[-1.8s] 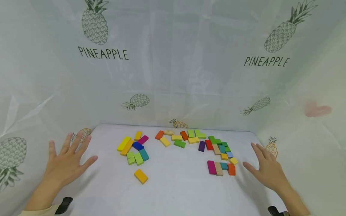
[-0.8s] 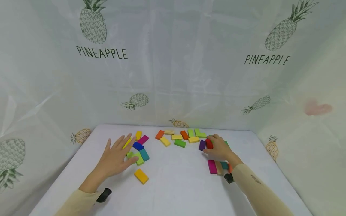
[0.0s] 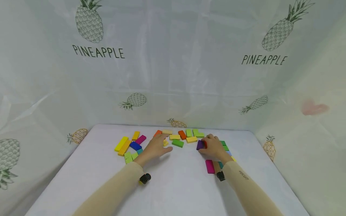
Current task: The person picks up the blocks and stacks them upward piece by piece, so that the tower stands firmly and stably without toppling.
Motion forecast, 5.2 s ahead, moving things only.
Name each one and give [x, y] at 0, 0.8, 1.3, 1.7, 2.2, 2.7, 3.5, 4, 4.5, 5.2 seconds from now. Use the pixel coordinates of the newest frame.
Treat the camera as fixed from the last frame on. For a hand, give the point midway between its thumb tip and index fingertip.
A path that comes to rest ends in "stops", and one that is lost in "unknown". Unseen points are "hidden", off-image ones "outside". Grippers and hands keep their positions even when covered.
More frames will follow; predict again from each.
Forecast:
purple block: [200, 145] [200, 145] [199, 146] [193, 155] [187, 167] [187, 167] [184, 168] stops
green block: [178, 143] [179, 143] [177, 144] [176, 144] [176, 145] [174, 151] [176, 168] stops
left hand: [170, 143] [178, 143] [177, 147] [176, 147] [176, 147] [175, 154] [177, 171] stops
right hand: [202, 147] [201, 147] [200, 148] [194, 158] [188, 170] [187, 171] [183, 172] [182, 172] [182, 170] [207, 146]

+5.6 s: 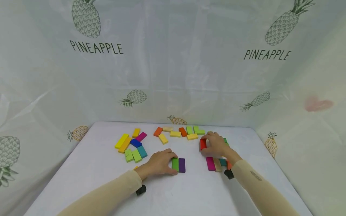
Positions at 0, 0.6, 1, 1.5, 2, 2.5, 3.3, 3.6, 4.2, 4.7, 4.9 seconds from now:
red block: [203, 145] [190, 164] [187, 164] [185, 164] stops
pale yellow block: [192, 136] [192, 136] [192, 136] [192, 136] [192, 136] [192, 136] [192, 136] [192, 139] [192, 161] [191, 164] [190, 164]
right hand: [204, 147] [189, 167] [185, 167] [182, 167] [196, 141] [194, 138] [193, 138] [193, 140] [192, 164] [189, 167] [189, 167]

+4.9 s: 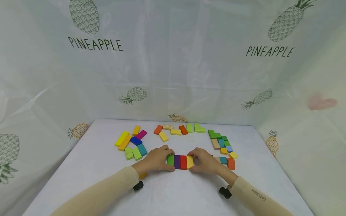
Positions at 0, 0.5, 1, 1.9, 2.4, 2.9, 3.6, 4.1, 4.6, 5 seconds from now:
natural wood block: [216, 143] [214, 144] [212, 144] [186, 152] stops
pale yellow block: [164, 137] [164, 137] [164, 137] [164, 137] [164, 137] [164, 138] [163, 138] [172, 149] [174, 152] [174, 152]
left hand: [176, 165] [175, 165] [174, 166] [174, 165] [174, 165] [164, 137] [163, 139] [171, 150] [175, 157] [176, 161]
right hand: [189, 165] [207, 148] [214, 145] [188, 153] [185, 159] stops

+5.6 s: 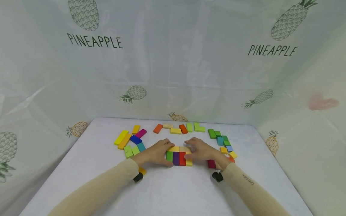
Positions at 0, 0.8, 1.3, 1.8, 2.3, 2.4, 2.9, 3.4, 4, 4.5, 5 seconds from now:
orange block: [183, 129] [182, 128] [184, 131] [191, 153] [188, 171] [187, 171] [185, 169] stops
pale yellow block: [176, 131] [176, 131] [176, 131] [176, 131] [176, 131] [176, 131] [176, 131] [176, 131] [174, 134] [169, 137] [170, 168]
left hand: [175, 157] [174, 158] [174, 158] [174, 157] [174, 158] [174, 158] [174, 158] [174, 137] [173, 136] [167, 140] [167, 171]
right hand: [185, 151] [185, 132] [186, 133] [194, 156] [190, 174] stops

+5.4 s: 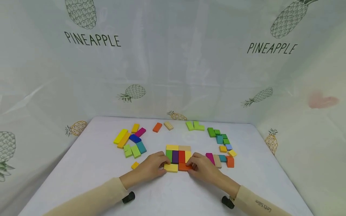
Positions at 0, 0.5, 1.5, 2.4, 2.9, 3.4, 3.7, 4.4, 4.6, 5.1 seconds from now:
magenta block: [210, 157] [210, 157] [210, 157] [210, 157] [210, 159] [209, 160] [209, 160] [190, 155] [187, 156] [186, 157]
right hand: [188, 171] [188, 171] [188, 171] [214, 160] [212, 162] [212, 163] [210, 163] [189, 158] [186, 159] [186, 159]

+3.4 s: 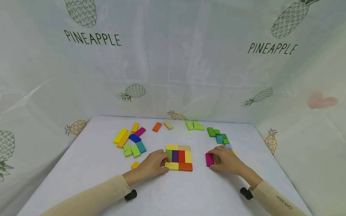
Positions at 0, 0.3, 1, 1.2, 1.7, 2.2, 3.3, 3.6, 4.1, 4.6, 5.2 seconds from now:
magenta block: [209, 160] [208, 159] [190, 155] [187, 156] stops
orange block: [157, 127] [157, 127] [157, 127] [157, 127] [157, 127] [157, 127] [158, 127] [157, 129] [162, 137] [172, 155] [173, 155]
left hand: [169, 169] [169, 169] [169, 169] [169, 169] [169, 169] [168, 166] [156, 129] [156, 132] [164, 140] [174, 158] [175, 157]
right hand: [211, 163] [210, 162] [189, 158] [186, 158] stops

